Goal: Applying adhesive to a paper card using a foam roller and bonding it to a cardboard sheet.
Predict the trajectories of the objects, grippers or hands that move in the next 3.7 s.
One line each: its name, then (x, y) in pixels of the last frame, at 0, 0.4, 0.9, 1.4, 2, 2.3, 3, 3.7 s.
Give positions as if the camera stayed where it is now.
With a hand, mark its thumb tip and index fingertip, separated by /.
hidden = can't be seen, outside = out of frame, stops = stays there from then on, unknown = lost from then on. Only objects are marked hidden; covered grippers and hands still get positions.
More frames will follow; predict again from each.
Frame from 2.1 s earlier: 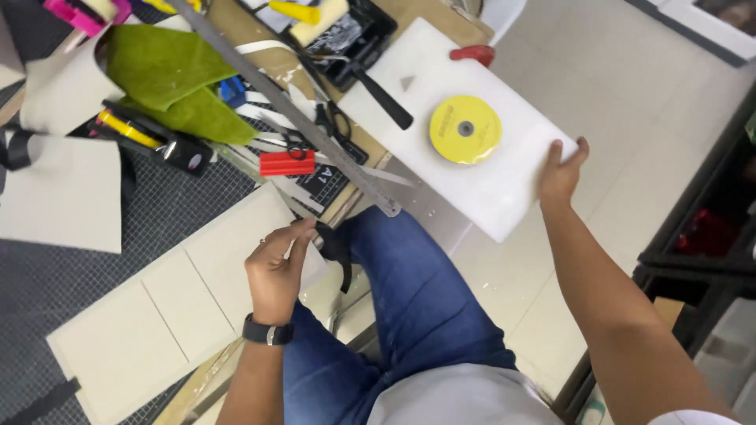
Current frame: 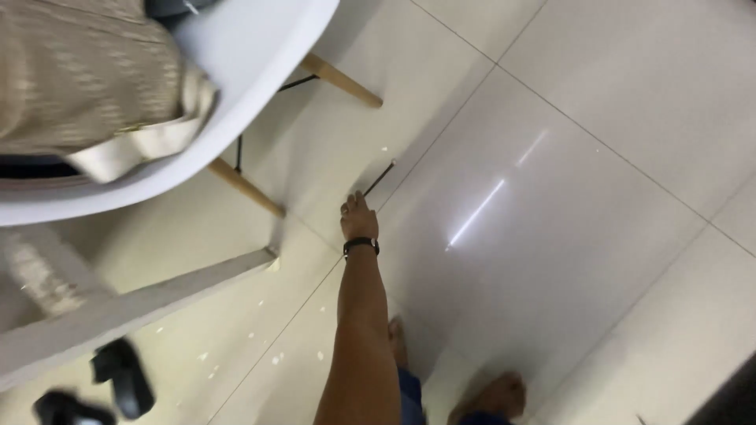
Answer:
thin dark stick with pale tip: (377, 181) (368, 203) hidden hidden hidden hidden hidden hidden
left hand: (371, 213)/(358, 195) (367, 219)/(364, 223) unknown

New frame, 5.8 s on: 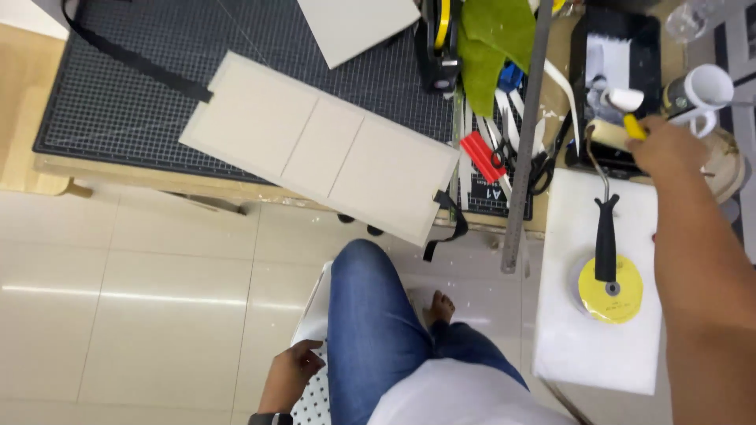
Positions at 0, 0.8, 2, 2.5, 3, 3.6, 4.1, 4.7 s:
brown cardboard sheet: hidden hidden hidden (429, 249) (439, 262) (434, 358) (338, 354) (32, 379)
left hand: (317, 362)/(323, 343) (386, 270)/(382, 259) (478, 221)/(487, 218) (443, 247)/(442, 245) (412, 294)/(407, 284) (363, 370)/(359, 365) outside/(247, 424) outside
right hand: (630, 133)/(645, 116) (502, 292)/(504, 305) unknown

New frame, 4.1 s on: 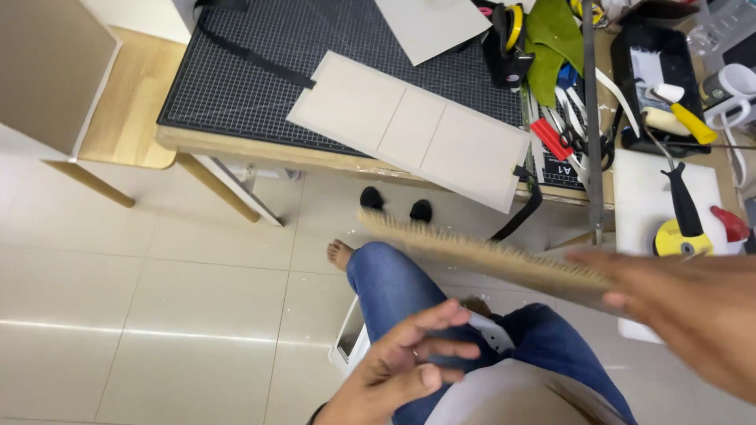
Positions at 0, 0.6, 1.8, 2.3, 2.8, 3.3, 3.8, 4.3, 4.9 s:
small foam roller with yellow handle: (686, 118) (686, 118) (686, 118) (686, 118) (686, 118) (694, 115) (690, 111) (671, 86) (438, 106)
brown cardboard sheet: (508, 266) (203, 297) (329, 190) (356, 156) (355, 145) stops
three-panel paper card with black ribbons: (411, 128) (411, 128) (427, 129) (425, 137) (418, 140) (413, 146) stops
left hand: (439, 372)/(456, 309) (235, 391)/(217, 372) (260, 213)/(267, 212) (285, 158)/(277, 177) (392, 172)/(374, 138) (403, 175)/(384, 145) (405, 177)/(387, 147) (397, 168)/(403, 140) (452, 170)/(438, 146)
right hand: (613, 296)/(571, 254) outside/(259, 403) (500, 202)/(477, 173) (481, 213)/(459, 192) (461, 227)/(450, 197) (692, 130)/(720, 118) (694, 119)/(699, 113) (670, 97)/(676, 82) (451, 113)/(444, 108)

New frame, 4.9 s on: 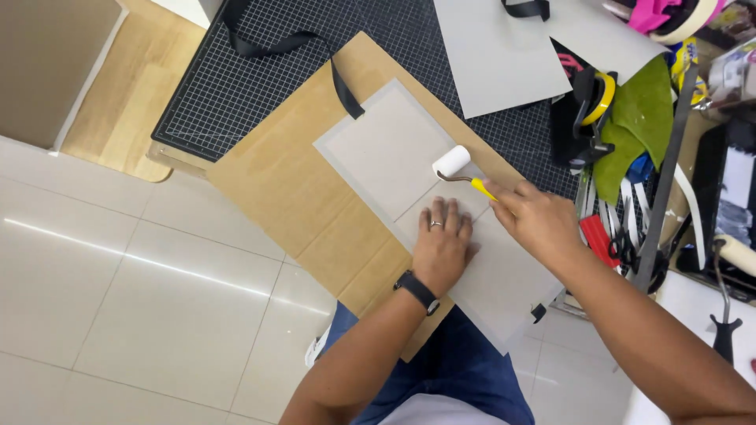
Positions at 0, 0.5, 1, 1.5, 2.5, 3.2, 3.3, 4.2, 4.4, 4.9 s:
small foam roller with yellow handle: (482, 188) (492, 189) (508, 195) (500, 185) (456, 139) (436, 113) (445, 118) (418, 95) (465, 152) (436, 118)
right hand: (495, 201)/(488, 190) (503, 206)/(506, 201) (515, 210)/(517, 204) (507, 196)/(509, 191) (466, 152)/(465, 146) (448, 124)/(445, 114) (462, 131)/(458, 120) (434, 106)/(426, 94) (481, 169)/(479, 155) (448, 129)/(442, 116)

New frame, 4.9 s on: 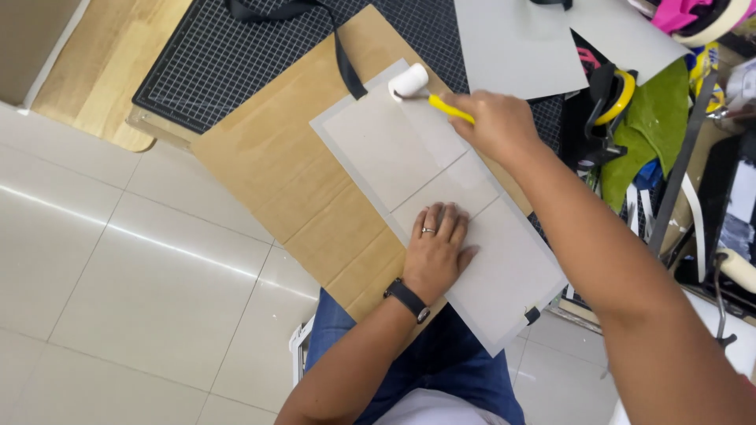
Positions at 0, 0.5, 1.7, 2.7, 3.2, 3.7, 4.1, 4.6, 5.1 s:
small foam roller with yellow handle: (442, 105) (496, 171) (413, 121) outside outside outside outside outside (470, 207)
right hand: (453, 118)/(448, 105) (508, 185)/(501, 172) (424, 131)/(412, 115) outside outside outside outside outside (485, 221)/(475, 205)

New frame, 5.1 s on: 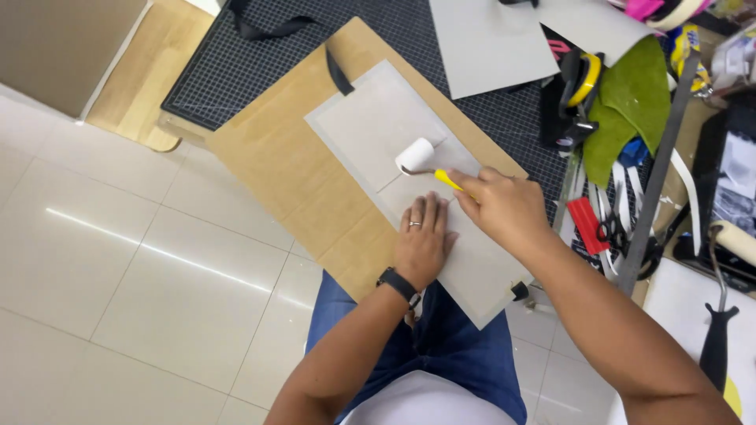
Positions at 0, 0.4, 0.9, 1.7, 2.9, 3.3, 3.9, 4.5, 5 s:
small foam roller with yellow handle: (446, 178) (416, 140) (410, 128) (404, 98) (431, 123) (390, 118) (382, 105) (393, 91) (385, 88)
right hand: (460, 191)/(451, 177) (426, 151)/(412, 135) (418, 140)/(412, 127) (416, 107)/(407, 94) (437, 132)/(438, 119) (404, 125)/(394, 113) (397, 110)/(388, 97) (405, 97)/(397, 82) (399, 92)/(390, 80)

